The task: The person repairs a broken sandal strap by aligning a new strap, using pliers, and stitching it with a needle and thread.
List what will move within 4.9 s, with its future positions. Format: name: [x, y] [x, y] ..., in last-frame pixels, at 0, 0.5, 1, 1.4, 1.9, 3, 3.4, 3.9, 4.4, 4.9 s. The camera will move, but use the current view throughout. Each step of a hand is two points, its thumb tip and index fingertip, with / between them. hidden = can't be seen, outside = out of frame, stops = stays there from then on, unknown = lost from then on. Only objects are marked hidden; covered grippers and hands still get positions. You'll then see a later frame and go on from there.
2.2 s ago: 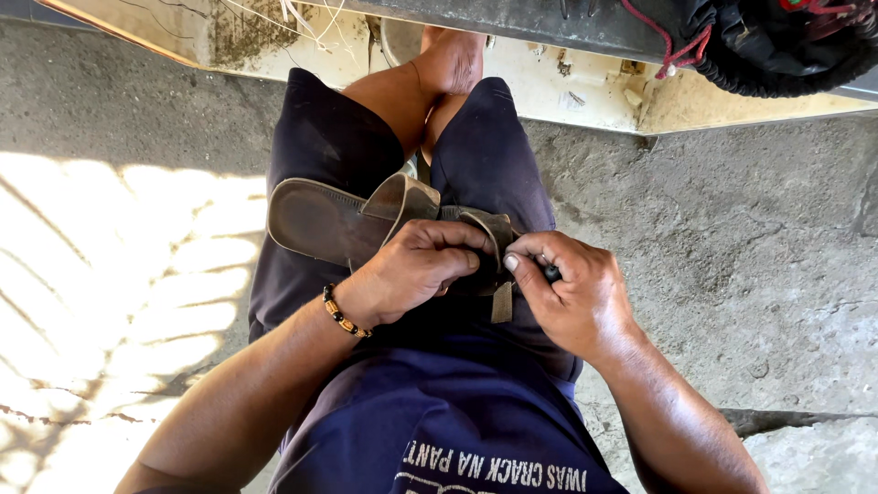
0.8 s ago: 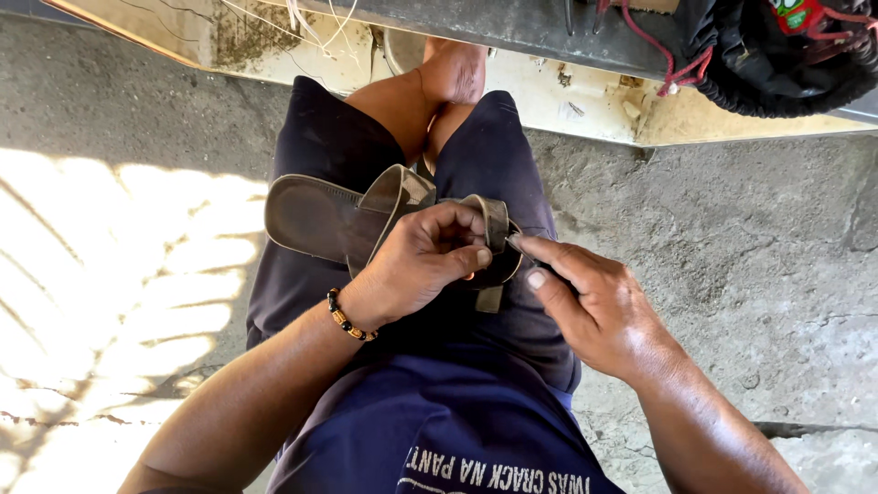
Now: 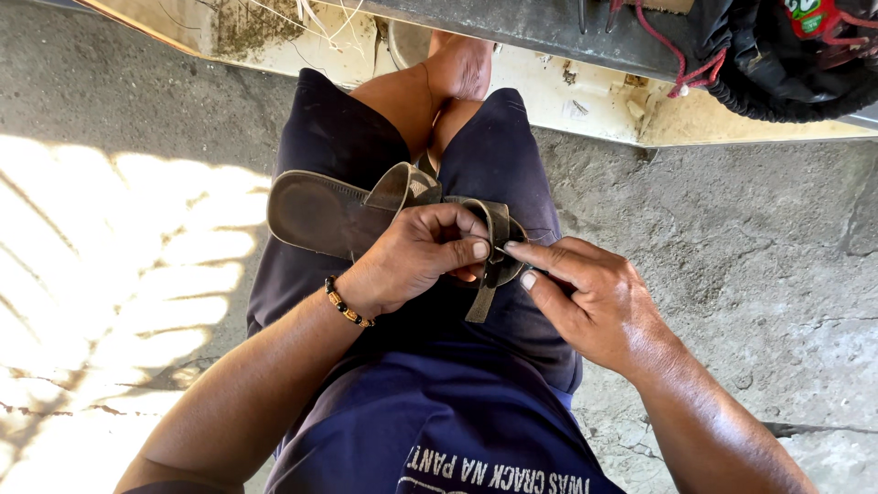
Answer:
brown sandal: [381, 221] [380, 222] [378, 222] [376, 222] [377, 222] [383, 230] [385, 228] [389, 229] [404, 231] [403, 230]
stitching awl with red and black handle: [546, 274] [540, 277] [510, 263] [514, 265] [504, 265] [546, 273] [536, 269] stops
left hand: [488, 246]/[488, 241] [487, 254]/[482, 247] [480, 256]/[475, 251] [481, 252]/[474, 249] [482, 257]/[475, 250] [488, 275]/[482, 266] [476, 264]/[488, 257] [479, 272]/[497, 266] [500, 281]/[516, 278] [499, 280]/[513, 271]
right hand: [527, 271]/[505, 242] [527, 272]/[498, 253] [510, 272]/[491, 268] [508, 280]/[487, 262] [500, 277]/[491, 274] [532, 279]/[522, 270] [527, 276]/[524, 267] [521, 268]/[516, 265] [532, 281]/[537, 275] [532, 276]/[536, 267]

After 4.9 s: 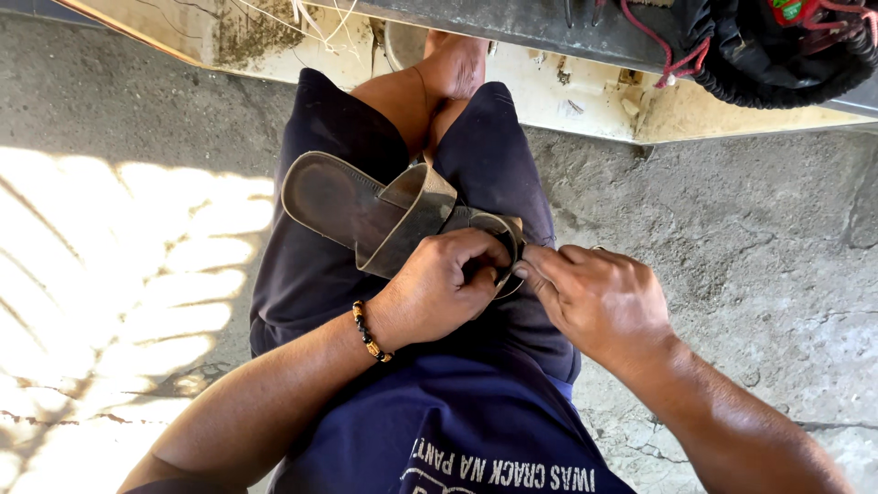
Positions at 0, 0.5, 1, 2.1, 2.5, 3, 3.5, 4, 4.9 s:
stitching awl with red and black handle: [525, 261] [575, 276] [576, 273] [801, 316] [558, 262] [560, 272] [557, 279] [558, 274] [562, 285]
left hand: [494, 270]/[508, 261] [499, 257]/[502, 249] [489, 280]/[509, 255] [473, 287]/[491, 284] [476, 281]/[482, 288] [473, 259]/[469, 270] [501, 266]/[504, 262] [476, 282]/[504, 256] [497, 252]/[499, 251]
right hand: [527, 265]/[530, 257] [553, 284]/[541, 294] [555, 270]/[543, 243] [871, 328]/[792, 297] [531, 262]/[533, 236] [535, 267]/[535, 258] [528, 264]/[526, 256] [526, 258]/[524, 249] [541, 281]/[520, 249]

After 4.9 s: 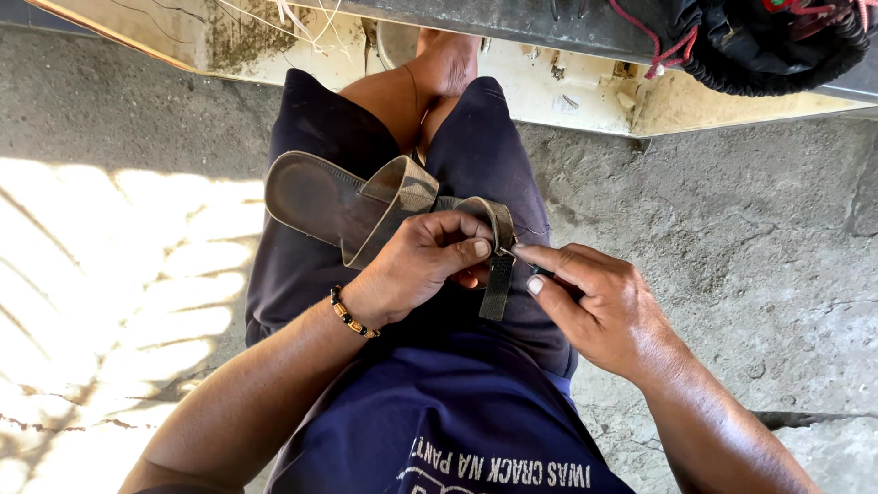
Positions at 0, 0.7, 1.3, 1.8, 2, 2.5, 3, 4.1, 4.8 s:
stitching awl with red and black handle: [554, 279] [552, 274] [534, 280] [502, 261] [492, 264] hidden hidden [550, 263] [536, 255]
left hand: [490, 247]/[492, 246] [486, 243]/[489, 242] [485, 254]/[481, 251] [471, 250]/[467, 246] [473, 250]/[469, 246] [473, 246]/[469, 241] [469, 248]/[465, 247] [469, 269]/[462, 264] [475, 256]/[492, 252]
right hand: [533, 274]/[512, 243] [535, 268]/[514, 244] [522, 273]/[498, 257] [503, 272]/[480, 265] [507, 270]/[482, 252] [507, 268]/[484, 246] [497, 274]/[482, 254] [538, 269]/[535, 264] [523, 255]/[519, 251]

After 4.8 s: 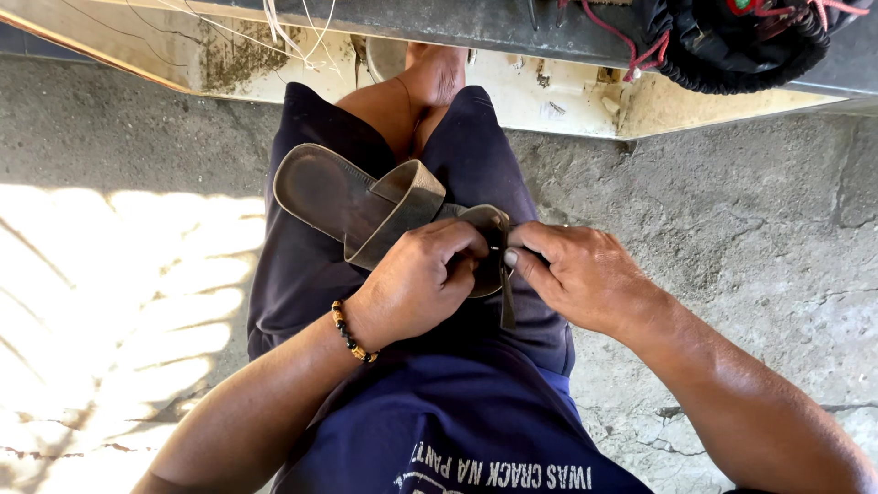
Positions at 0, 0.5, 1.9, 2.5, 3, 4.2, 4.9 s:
brown sandal: [387, 220] [388, 217] [382, 207] [380, 206] [383, 206] [370, 201] [386, 209]
stitching awl with red and black handle: [528, 254] [507, 243] [563, 260] [542, 234] [720, 294] [539, 245] [542, 250]
left hand: [469, 257]/[485, 252] [481, 250]/[498, 245] [465, 242]/[484, 223] [466, 246]/[485, 222] [474, 248]/[482, 232] [448, 227]/[428, 253] [478, 244]/[493, 237]
right hand: [516, 255]/[512, 250] [522, 249]/[517, 237] [549, 261]/[524, 244] [532, 237]/[521, 219] [739, 308]/[751, 188] [506, 237]/[511, 218] [515, 236]/[510, 231]

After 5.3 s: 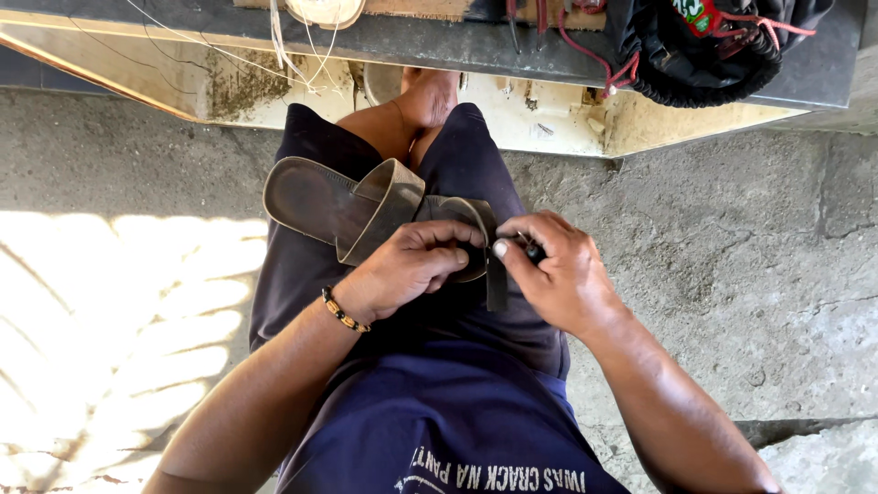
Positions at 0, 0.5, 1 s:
stitching awl with red and black handle: [531, 250] [541, 265] [531, 266]
left hand: [464, 261]/[482, 244] [470, 242]/[478, 240] [471, 241]/[476, 241]
right hand: [503, 244]/[500, 226] [522, 273]/[508, 236] [514, 264]/[493, 241]

